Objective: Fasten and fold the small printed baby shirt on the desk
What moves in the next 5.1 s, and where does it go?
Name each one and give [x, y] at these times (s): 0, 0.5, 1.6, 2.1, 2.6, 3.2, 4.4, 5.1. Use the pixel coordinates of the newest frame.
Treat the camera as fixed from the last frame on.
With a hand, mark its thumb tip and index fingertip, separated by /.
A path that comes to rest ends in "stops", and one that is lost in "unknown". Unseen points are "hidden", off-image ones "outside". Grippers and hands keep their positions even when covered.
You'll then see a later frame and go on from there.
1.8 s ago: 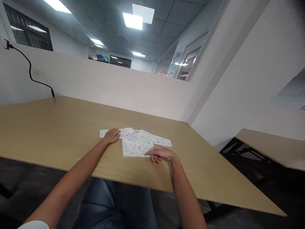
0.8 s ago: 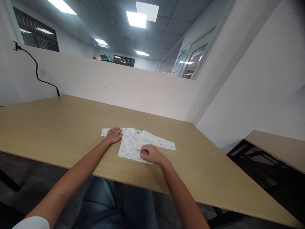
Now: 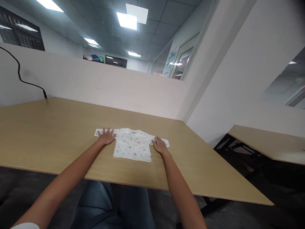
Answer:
left hand: [116, 134]/[114, 131] [129, 143]/[130, 138] [117, 135]/[117, 133] stops
right hand: [153, 140]/[154, 138] [134, 142]/[136, 136] [156, 137]/[155, 134] [152, 140]/[152, 138] [151, 141]/[151, 138] [153, 140]/[153, 137] [152, 138]/[150, 139] [152, 140]/[151, 139]

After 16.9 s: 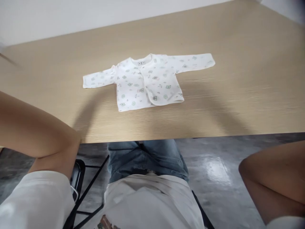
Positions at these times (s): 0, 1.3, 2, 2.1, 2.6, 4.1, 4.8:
white printed baby shirt: [148, 83] [148, 83] [148, 83] [148, 83] [148, 83] [144, 92] [145, 93]

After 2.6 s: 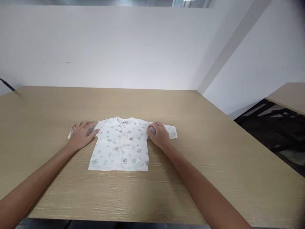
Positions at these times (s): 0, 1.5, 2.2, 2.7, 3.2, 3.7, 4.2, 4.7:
white printed baby shirt: [122, 144] [121, 151] [123, 151] stops
left hand: [97, 129]/[97, 124] [117, 130]/[120, 129] [120, 130]/[122, 132] [121, 132]/[122, 130] [121, 132]/[122, 129] [121, 131]/[122, 129] [121, 131]/[123, 129] [120, 131]/[122, 131]
right hand: [149, 129]/[148, 129] [125, 130]/[121, 129] [127, 130]/[125, 130] stops

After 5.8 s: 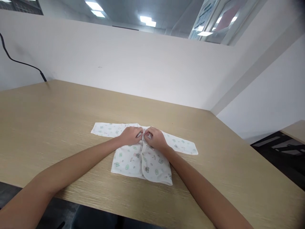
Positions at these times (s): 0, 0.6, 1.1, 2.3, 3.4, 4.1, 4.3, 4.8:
left hand: [141, 135]/[142, 134] [140, 135]/[141, 134] [141, 134]/[141, 136] [140, 133]/[137, 140] [142, 134]/[141, 138] stops

